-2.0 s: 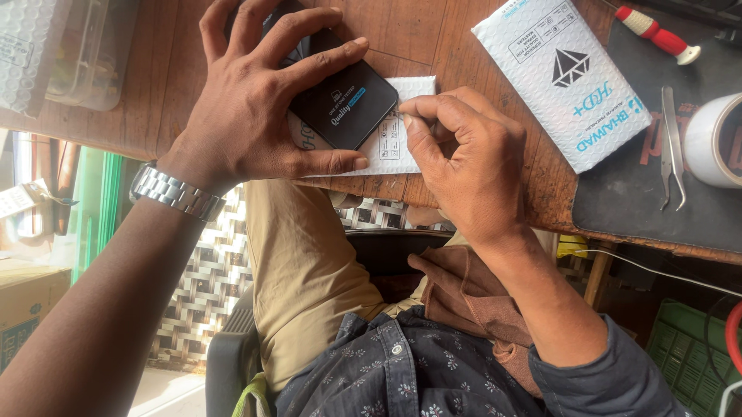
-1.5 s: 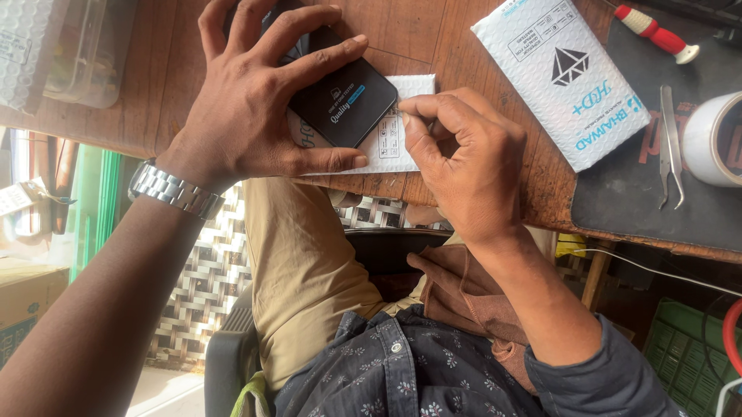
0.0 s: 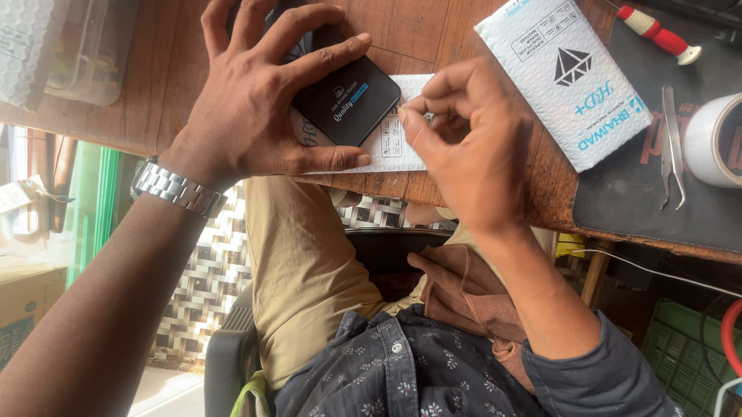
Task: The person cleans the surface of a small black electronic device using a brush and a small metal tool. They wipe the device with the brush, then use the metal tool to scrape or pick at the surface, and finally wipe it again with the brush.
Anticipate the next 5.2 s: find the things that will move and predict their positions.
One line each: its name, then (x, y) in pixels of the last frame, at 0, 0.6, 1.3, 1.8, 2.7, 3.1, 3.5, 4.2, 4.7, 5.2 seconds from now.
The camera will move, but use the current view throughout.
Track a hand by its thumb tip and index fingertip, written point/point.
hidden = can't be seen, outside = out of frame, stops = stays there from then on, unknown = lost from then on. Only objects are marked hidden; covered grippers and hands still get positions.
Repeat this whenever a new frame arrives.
small thin metal tool: (401, 104) (401, 107) (400, 112) (396, 110) (398, 109) (396, 111) (398, 107) (398, 105) (440, 112) hidden
right hand: (406, 107)/(429, 95) (410, 102)/(423, 120) (406, 111)/(430, 119) (405, 108)/(425, 122) (405, 106)/(434, 120) (407, 102)/(433, 112) (406, 104)/(431, 113) (406, 106)/(435, 114) (447, 121)/(451, 109) (421, 122)/(420, 119)

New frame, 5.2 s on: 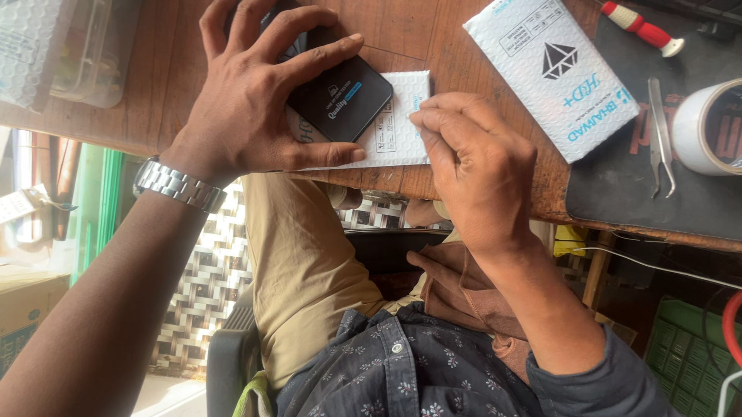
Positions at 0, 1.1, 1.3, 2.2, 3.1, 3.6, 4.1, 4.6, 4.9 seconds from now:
small thin metal tool: hidden (399, 124) (397, 120) (389, 110) stops
right hand: (415, 120)/(414, 116) (401, 128)/(403, 125) (401, 130)/(403, 124) (400, 118)/(399, 112) (418, 117)/(415, 104) (402, 124)/(402, 113) (399, 124)/(399, 113) (399, 120)/(394, 111) (399, 119)/(393, 109)

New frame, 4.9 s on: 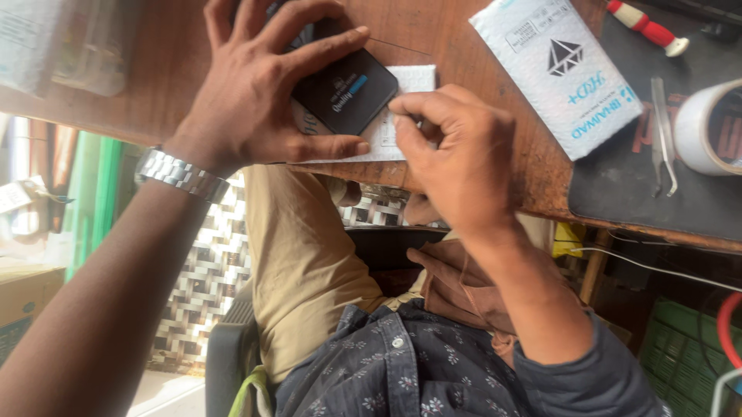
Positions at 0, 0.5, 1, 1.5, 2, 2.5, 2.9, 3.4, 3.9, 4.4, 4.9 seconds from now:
black smartphone: (326, 65) (325, 63) (324, 59) (324, 52) (326, 49) (335, 42) (348, 10) (339, 19) (337, 24) (340, 26) (342, 32)
small thin metal tool: (390, 105) (384, 111) hidden hidden hidden (498, 123) (484, 90) (460, 36) (446, 44) (443, 47) (443, 53)
left hand: (362, 161)/(359, 36) (365, 162)/(362, 37) (360, 161)/(357, 38) (356, 159)/(357, 33) (333, 158)/(382, 40) (360, 134)/(401, 1) (373, 105)/outside (424, 79)/outside (414, 88)/outside (418, 96)/outside (420, 109)/outside
right hand: (401, 113)/(396, 103) (398, 108)/(399, 105) (443, 86)/(450, 81) (727, 86)/outside (623, 126)/(629, 104) (509, 151)/(511, 120) (458, 85)/(472, 57) (474, 51)/(507, 29) (463, 50)/(516, 22) (455, 54)/(499, 43) (458, 62)/(510, 66)

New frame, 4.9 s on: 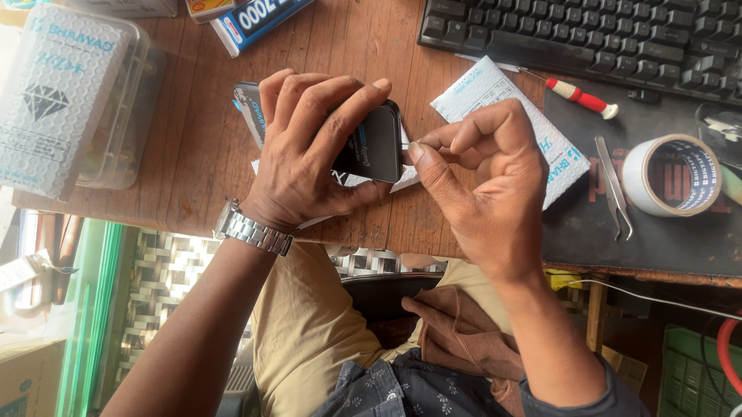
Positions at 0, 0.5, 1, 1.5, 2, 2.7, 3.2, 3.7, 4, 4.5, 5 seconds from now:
right hand: (418, 150)/(458, 152) (420, 151)/(461, 156) (430, 150)/(474, 161) (426, 145)/(468, 162) (421, 148)/(460, 167) (421, 148)/(456, 167) (419, 148)/(454, 170) (419, 150)/(457, 169) (428, 147)/(467, 159) (428, 152)/(468, 163) (421, 153)/(458, 161)

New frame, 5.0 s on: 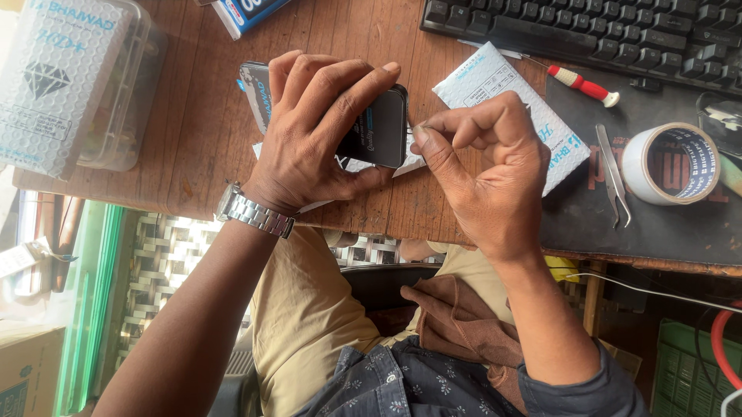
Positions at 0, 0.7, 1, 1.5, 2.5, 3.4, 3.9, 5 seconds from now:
black smartphone: (330, 116) (334, 117) (338, 117) (318, 127) (326, 137) (328, 136) (321, 137) (317, 138)
brush with green-tipped handle: (732, 176) (732, 176) (732, 176) (732, 176) (483, 151) (482, 142) (476, 137) (451, 178)
left hand: (391, 169)/(391, 73) (387, 177)/(401, 80) (384, 176)/(406, 76) (360, 188)/(377, 89) (371, 188)/(377, 92) (366, 191)/(379, 93) (364, 197)/(378, 94) (371, 199)/(376, 96)
right hand: (422, 135)/(459, 143) (479, 122)/(511, 129) (607, 141)/(620, 134) outside (448, 143)/(447, 133) (411, 141)/(412, 123) (399, 135)/(401, 120) (401, 156)/(407, 136)

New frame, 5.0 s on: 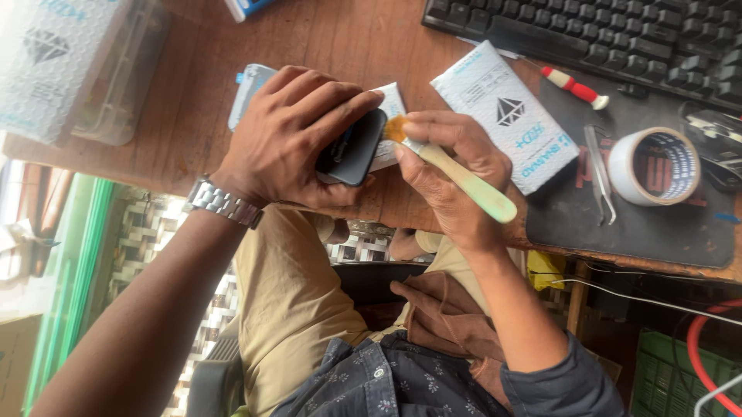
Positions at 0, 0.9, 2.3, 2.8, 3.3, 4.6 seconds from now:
brush with green-tipped handle: (452, 170) (447, 164) (459, 145) (456, 150) (458, 167) (456, 160)
right hand: (401, 152)/(408, 132) (397, 158)/(398, 141) (398, 138)/(407, 121) (392, 150)/(400, 132) (394, 161)/(400, 147) (397, 154)/(403, 139)

